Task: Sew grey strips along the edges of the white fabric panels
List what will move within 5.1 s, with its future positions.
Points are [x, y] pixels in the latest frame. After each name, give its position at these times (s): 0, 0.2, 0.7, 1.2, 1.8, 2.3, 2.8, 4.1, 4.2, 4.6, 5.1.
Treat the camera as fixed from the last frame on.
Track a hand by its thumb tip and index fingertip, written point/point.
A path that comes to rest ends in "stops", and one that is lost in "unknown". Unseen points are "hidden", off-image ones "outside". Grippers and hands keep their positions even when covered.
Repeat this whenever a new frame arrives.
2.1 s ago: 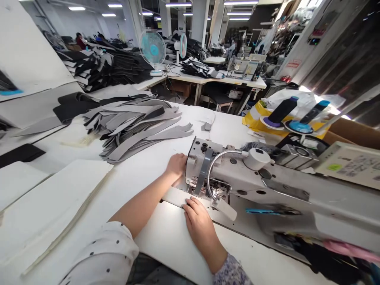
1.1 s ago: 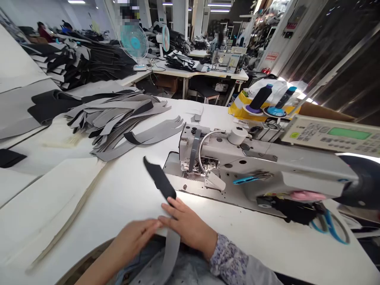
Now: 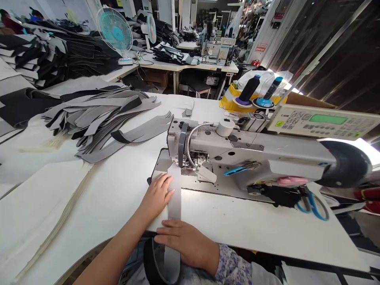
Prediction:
grey fabric strip with black back: [174, 218] [173, 226] [171, 222] [171, 221] [167, 217] [166, 213] [157, 228] [160, 219] [161, 217] [166, 237] [174, 230]
white fabric panel: hidden hidden hidden hidden hidden hidden outside outside outside [140, 214] [146, 227]
left hand: [172, 190]/[172, 178] [171, 188]/[174, 177] [172, 179]/[177, 172] [172, 182]/[176, 176] [172, 178]/[177, 172] [174, 174]/[178, 169] outside outside/[2, 241] [9, 235]/[17, 227] [161, 237]/[163, 240] [164, 190]/[159, 184]
right hand: [172, 245]/[156, 239] [181, 214]/[170, 206] [177, 206]/[168, 199] [176, 209]/[168, 202] [173, 203]/[167, 197] [176, 200]/[166, 189] [164, 238]/[152, 229] [165, 259]/[157, 259] [163, 259]/[154, 256] [168, 211]/[165, 209] [169, 218]/[166, 218]

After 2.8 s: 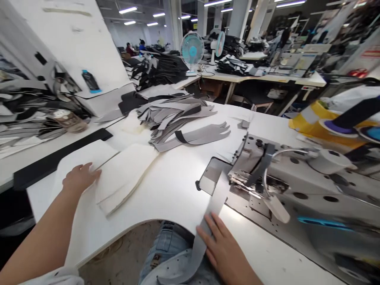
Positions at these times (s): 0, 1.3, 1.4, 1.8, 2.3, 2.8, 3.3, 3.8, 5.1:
grey fabric strip with black back: [205, 230] [208, 221] [210, 220] [211, 243] [218, 242] [210, 237] stops
white fabric panel: [86, 162] [113, 178] [123, 179] [200, 210] [203, 224] [206, 218] [208, 214] stops
left hand: [103, 165]/[97, 164] [114, 182]/[114, 181] [122, 180]/[122, 177] [208, 241]/[208, 245] [213, 196]/[208, 187] [218, 183]/[210, 184] [222, 181]/[213, 180] unknown
right hand: [205, 242]/[197, 227] [204, 263]/[198, 259] [204, 263]/[197, 254] [214, 218]/[212, 215] [214, 226]/[211, 223] [219, 211]/[214, 212] [221, 210]/[215, 204] [219, 209]/[215, 200] [221, 210]/[216, 206]

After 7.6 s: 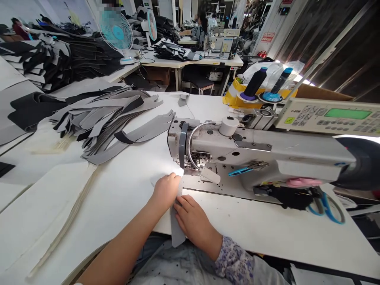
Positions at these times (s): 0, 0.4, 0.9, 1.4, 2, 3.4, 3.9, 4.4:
grey fabric strip with black back: [176, 212] [173, 205] [173, 198] [177, 180] [177, 179] hidden hidden hidden
white fabric panel: [152, 168] [152, 159] [152, 154] [152, 149] [154, 147] hidden hidden hidden
grey fabric strip with black back: [144, 131] [144, 131] [144, 131] [144, 131] [144, 131] [144, 131] [161, 171] [177, 219]
left hand: [171, 184]/[176, 186] [171, 182]/[171, 185] [174, 179]/[175, 183] [175, 175]/[179, 174] [176, 176]/[180, 176] [155, 145]/[159, 140] [158, 195]/[160, 197] [177, 186]/[179, 175]
right hand: [176, 214]/[173, 205] [174, 206]/[172, 200] [172, 212]/[172, 203] [174, 201]/[172, 192] [177, 192]/[175, 191] [183, 189]/[173, 185] [174, 193]/[167, 187] [180, 217]/[173, 209]

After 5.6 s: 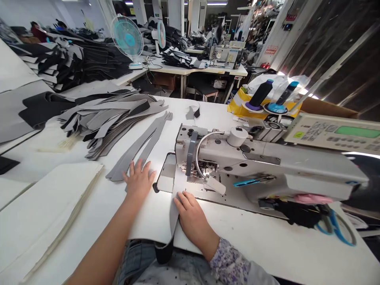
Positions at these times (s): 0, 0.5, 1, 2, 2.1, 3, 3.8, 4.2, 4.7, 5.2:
grey fabric strip with black back: [175, 210] [172, 212] [173, 210] [171, 213] [171, 213] [178, 250] [176, 237] [174, 236] [173, 235] [172, 228]
white fabric panel: [11, 192] [11, 192] outside outside outside [153, 236] [154, 229] [154, 226] [154, 223] [158, 214]
right hand: [182, 209]/[174, 199] [169, 267]/[160, 261] [169, 260]/[165, 258] [173, 266]/[164, 268] [175, 266]/[163, 268] [176, 221]/[170, 217] [178, 214]/[172, 210] [179, 212]/[175, 212] [178, 211]/[175, 209] [180, 199]/[175, 197]

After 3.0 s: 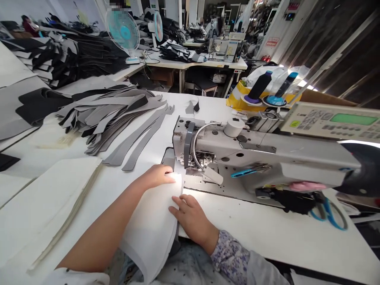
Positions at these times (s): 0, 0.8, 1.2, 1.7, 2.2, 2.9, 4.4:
grey fabric strip with black back: [178, 237] [175, 226] [174, 226] [173, 225] [172, 218] [174, 217] [176, 198]
white fabric panel: [153, 226] [154, 219] [154, 217] [154, 214] [158, 206] [157, 176] [157, 159]
left hand: [174, 181]/[167, 181] [176, 174]/[173, 173] [176, 170]/[175, 173] [177, 167]/[176, 168] [179, 185]/[174, 183] [171, 191]/[172, 196] [176, 178]/[178, 182]
right hand: [175, 211]/[169, 208] [177, 206]/[171, 202] [178, 204]/[174, 204] [177, 203]/[174, 201] [179, 191]/[174, 190] [172, 227]/[169, 215] [171, 214]/[172, 196]

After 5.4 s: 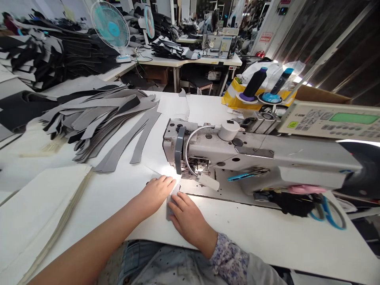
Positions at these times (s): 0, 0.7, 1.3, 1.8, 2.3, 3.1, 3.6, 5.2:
grey fabric strip with black back: [173, 194] [176, 185] [176, 180] [175, 177] hidden hidden hidden hidden
white fabric panel: [151, 154] [153, 150] [155, 143] [157, 142] hidden hidden hidden hidden
grey fabric strip with black back: [144, 136] [144, 136] [144, 136] [144, 136] [142, 121] [158, 245] [164, 236] [154, 212]
left hand: [165, 191]/[173, 188] [169, 183]/[174, 184] [172, 175]/[174, 178] [176, 166]/[177, 167] [150, 150]/[150, 143] [164, 201]/[167, 194] [175, 184]/[176, 174] [146, 182]/[149, 175]
right hand: [170, 216]/[168, 204] [171, 202]/[170, 194] [174, 195]/[170, 191] [178, 196]/[171, 190] [177, 196]/[170, 191] [172, 229]/[163, 222] [178, 220]/[167, 213] [177, 212]/[166, 201]

